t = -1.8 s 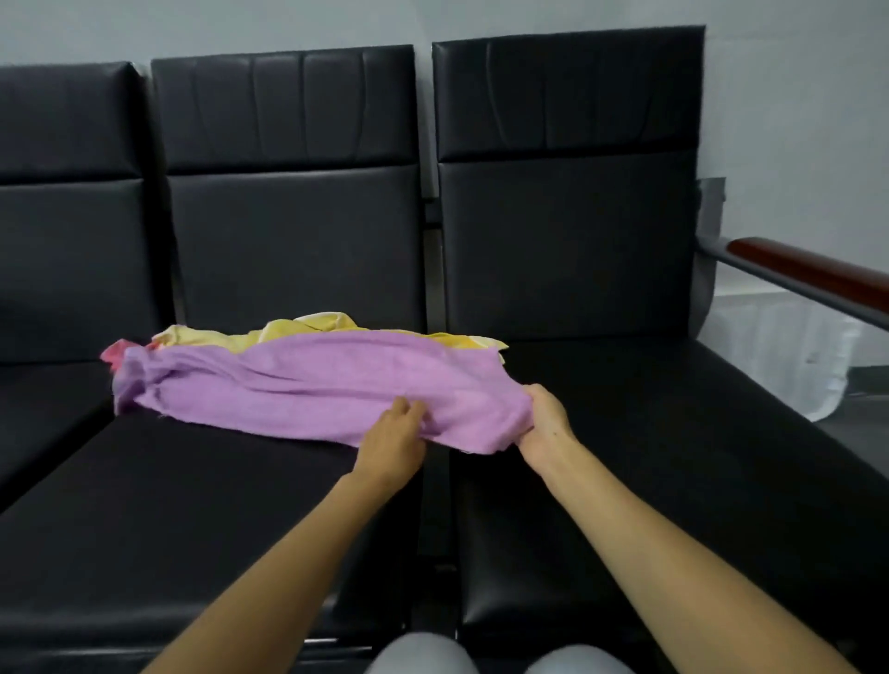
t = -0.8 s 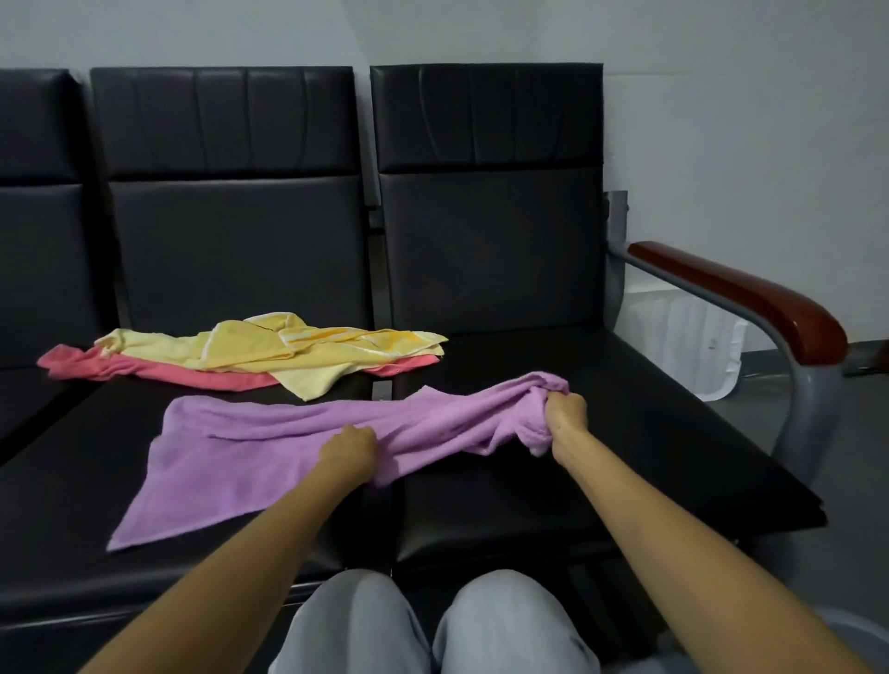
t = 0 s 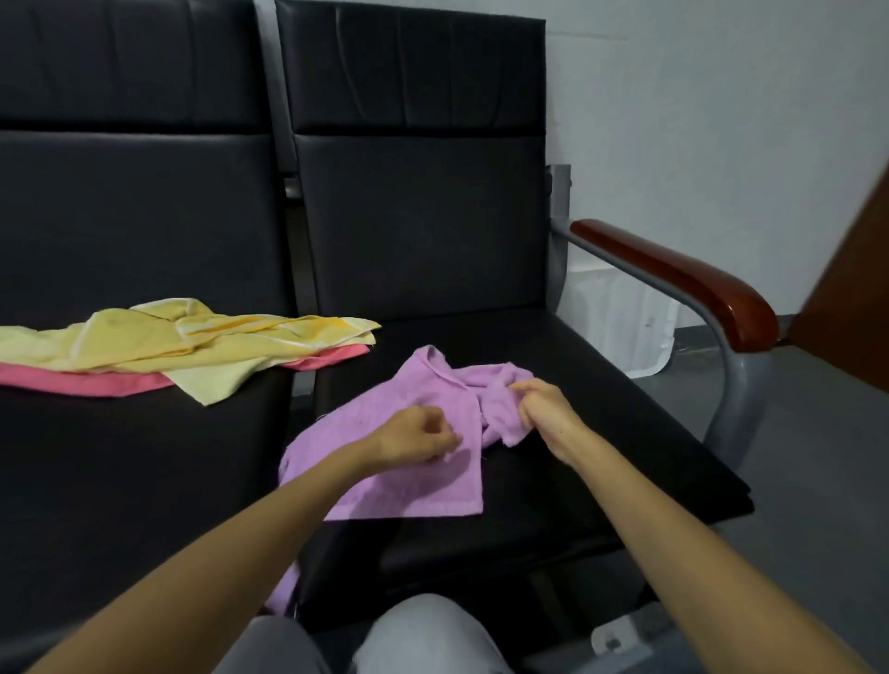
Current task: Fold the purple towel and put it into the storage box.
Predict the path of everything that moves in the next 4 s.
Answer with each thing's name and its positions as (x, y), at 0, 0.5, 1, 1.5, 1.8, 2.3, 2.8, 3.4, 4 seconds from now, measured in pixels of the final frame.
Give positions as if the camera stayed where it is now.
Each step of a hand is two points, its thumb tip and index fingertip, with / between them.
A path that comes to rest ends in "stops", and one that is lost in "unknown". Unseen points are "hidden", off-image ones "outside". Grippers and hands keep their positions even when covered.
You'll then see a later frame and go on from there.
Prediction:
purple towel: (396, 438) (388, 429) (380, 441) (380, 443) (387, 443) (391, 444) (390, 439) (497, 400) (519, 439)
left hand: (462, 438)/(446, 445) (430, 426)/(434, 418) (437, 441)/(450, 409) (448, 428)/(466, 412) (482, 437)/(489, 420) (490, 433)/(483, 428) (484, 407)/(482, 403) (481, 338)/(440, 363) (433, 433)/(433, 442)
right hand: (515, 410)/(503, 394) (512, 421)/(513, 407) (474, 414)/(475, 415) (480, 416)/(476, 421) (485, 427)/(482, 434) (494, 443)/(494, 430) (523, 392)/(513, 381) (577, 162)/(555, 165) (653, 208)/(632, 235)

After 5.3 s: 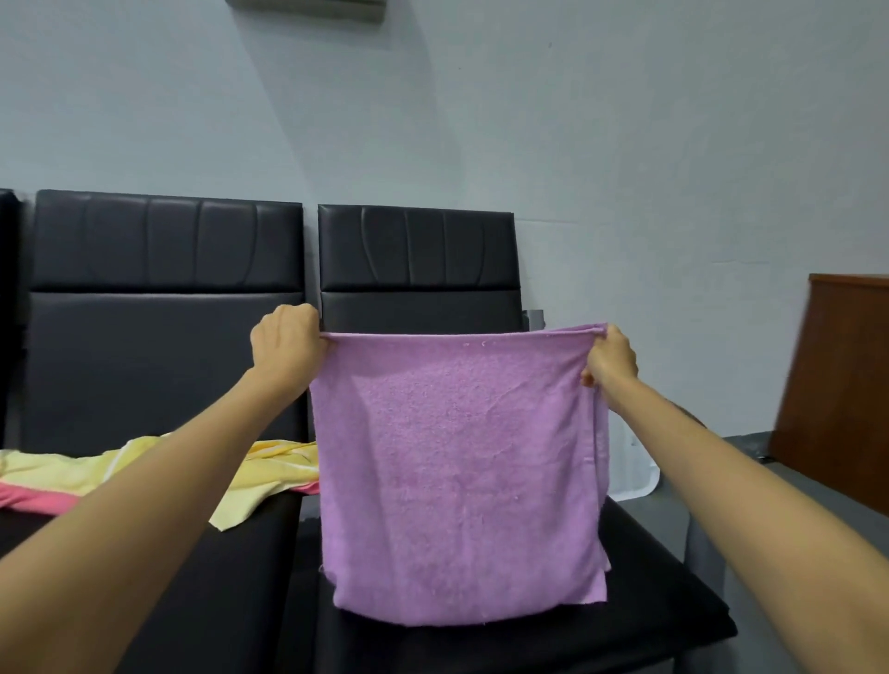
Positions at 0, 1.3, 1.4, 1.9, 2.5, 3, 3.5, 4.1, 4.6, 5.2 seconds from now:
purple towel: (463, 472) (453, 535) (443, 537) (443, 551) (443, 570) (448, 447) (454, 433) (476, 559) (471, 542) (468, 537)
left hand: (305, 333)/(305, 342) (457, 373)/(453, 372) (450, 368)/(444, 372) (456, 391)/(445, 382) (462, 406)/(459, 402) (306, 334)/(299, 334) (298, 315)/(298, 305) (360, 426)/(336, 398) (414, 632)/(409, 595) (356, 586)/(376, 581)
right hand: (615, 348)/(598, 332) (429, 359)/(429, 363) (433, 360)/(433, 367) (466, 387)/(463, 372) (457, 380)/(445, 400) (613, 329)/(603, 325) (658, 310)/(638, 316) (541, 432)/(556, 423) (533, 574)/(536, 561) (610, 589)/(611, 585)

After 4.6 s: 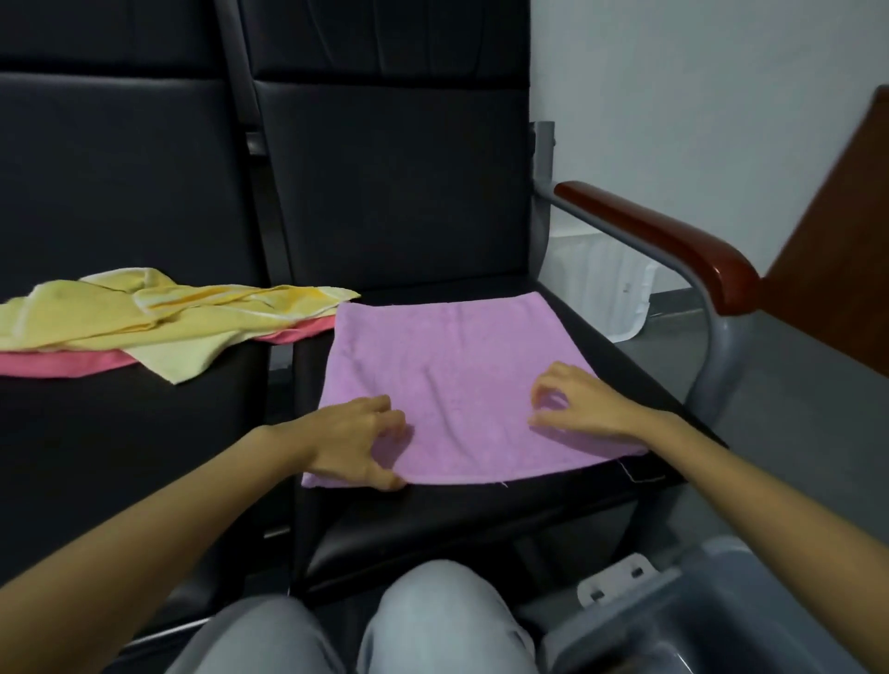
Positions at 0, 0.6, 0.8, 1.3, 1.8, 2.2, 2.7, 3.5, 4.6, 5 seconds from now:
purple towel: (461, 389) (459, 385) (459, 385) (467, 380) (474, 373) (487, 301) (506, 300) (464, 246) (453, 424) (454, 416)
left hand: (402, 483)/(396, 444) (334, 440)/(356, 435) (337, 474)/(352, 466) (318, 487)/(344, 472) (357, 463)/(352, 462) (318, 232)/(304, 240) outside (230, 147)/(199, 172) (324, 367)/(292, 353) (321, 374)/(318, 381)
right hand: (530, 421)/(534, 408) (614, 434)/(615, 430) (688, 466)/(631, 437) (660, 433)/(665, 423) (685, 431)/(693, 441) (708, 219)/(702, 247) outside (759, 169)/(740, 211) (548, 353)/(542, 313) (390, 405)/(392, 373)

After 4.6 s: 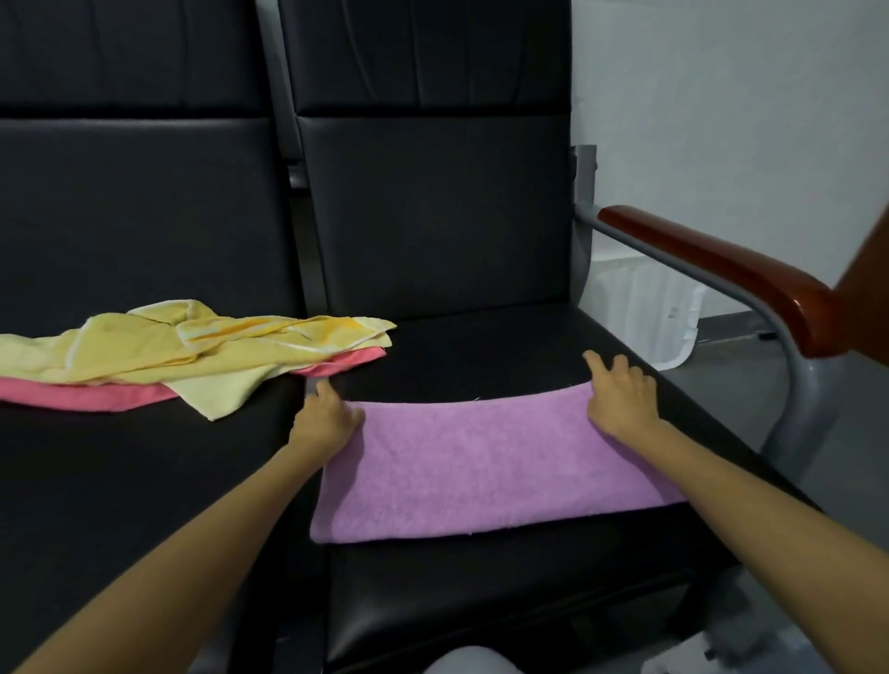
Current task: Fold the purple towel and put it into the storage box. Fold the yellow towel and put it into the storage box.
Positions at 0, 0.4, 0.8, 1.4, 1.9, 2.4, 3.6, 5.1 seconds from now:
purple towel: (493, 466) (495, 464) (471, 480) (508, 475) (506, 481) (641, 550) outside hidden
left hand: (360, 406)/(328, 390) (359, 417)/(355, 423) (400, 339)/(402, 341) (455, 377)/(471, 361) (451, 434)/(438, 414) (559, 493)/(553, 459) outside (333, 403)/(352, 402)
right hand: (600, 393)/(592, 349) (430, 450)/(431, 413) (410, 417)/(402, 412) (536, 407)/(536, 409) (562, 440)/(588, 411) (708, 566)/(687, 572) outside (399, 374)/(385, 374)

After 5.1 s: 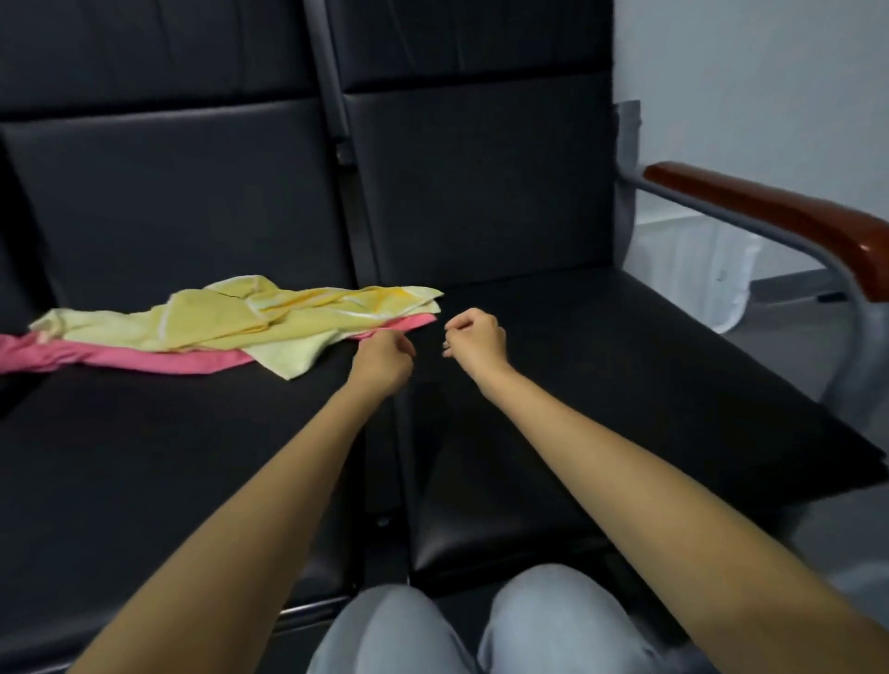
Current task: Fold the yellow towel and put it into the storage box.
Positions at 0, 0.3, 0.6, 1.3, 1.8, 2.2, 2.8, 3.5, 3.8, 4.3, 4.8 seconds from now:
yellow towel with patterned stripe: (278, 311) (278, 311) (287, 305) (311, 378) (307, 383) (394, 376) (433, 419) (524, 293) (526, 336) (545, 339) (547, 374)
left hand: (396, 359)/(413, 359) (335, 339)/(338, 329) (332, 331)/(338, 319) (325, 373)/(315, 347) (350, 294)/(354, 297) (407, 370)/(386, 315) (343, 353)/(344, 352) (441, 270)/(429, 286) (420, 304)/(413, 330) (413, 292)/(392, 270) (457, 338)/(432, 363)
right hand: (455, 333)/(442, 332) (393, 331)/(380, 319) (383, 329)/(371, 305) (427, 384)/(430, 396) (375, 316)/(369, 326) (523, 257)/(503, 275) (492, 325)/(510, 311) (617, 187)/(608, 193) (581, 287)/(596, 302) (569, 242)/(579, 266) (454, 383)/(460, 379)

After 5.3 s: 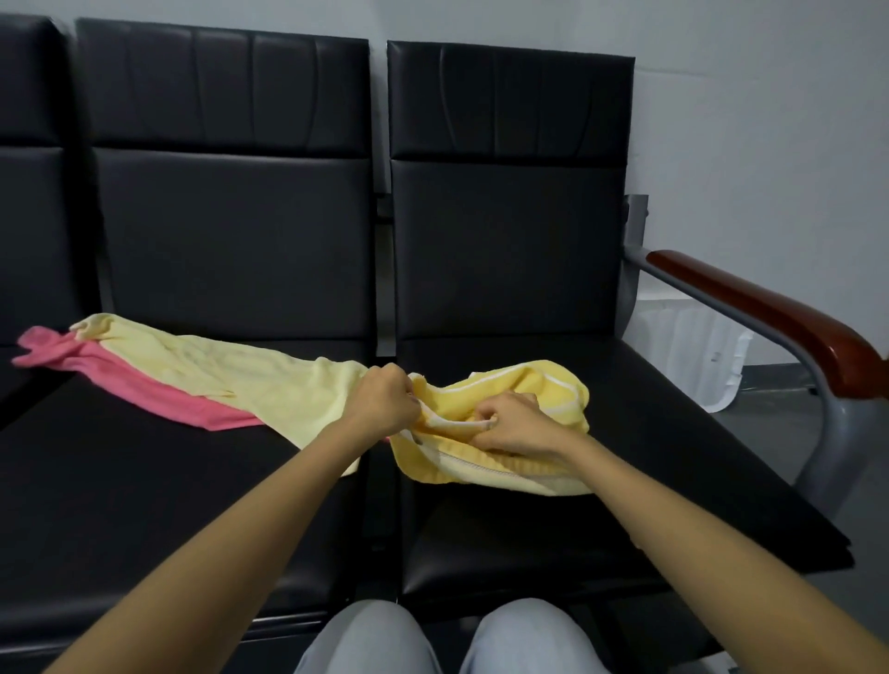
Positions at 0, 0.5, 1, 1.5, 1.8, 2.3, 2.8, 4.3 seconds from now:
yellow towel with patterned stripe: (493, 431) (471, 415) (495, 246) (513, 311) (519, 362) (502, 389) (568, 375) (510, 445)
left hand: (403, 403)/(406, 419) (340, 305)/(363, 297) (319, 120)/(338, 152) (336, 115)/(353, 150) (367, 185)/(368, 211) (368, 221)/(386, 251) (332, 109)/(361, 133) (487, 533)/(478, 504)
right hand: (471, 442)/(487, 436) (556, 388)/(566, 384) (697, 119)/(671, 143) (785, 82)/(756, 106) (751, 196)/(733, 210) (799, 324)/(775, 312) outside (581, 523)/(585, 509)

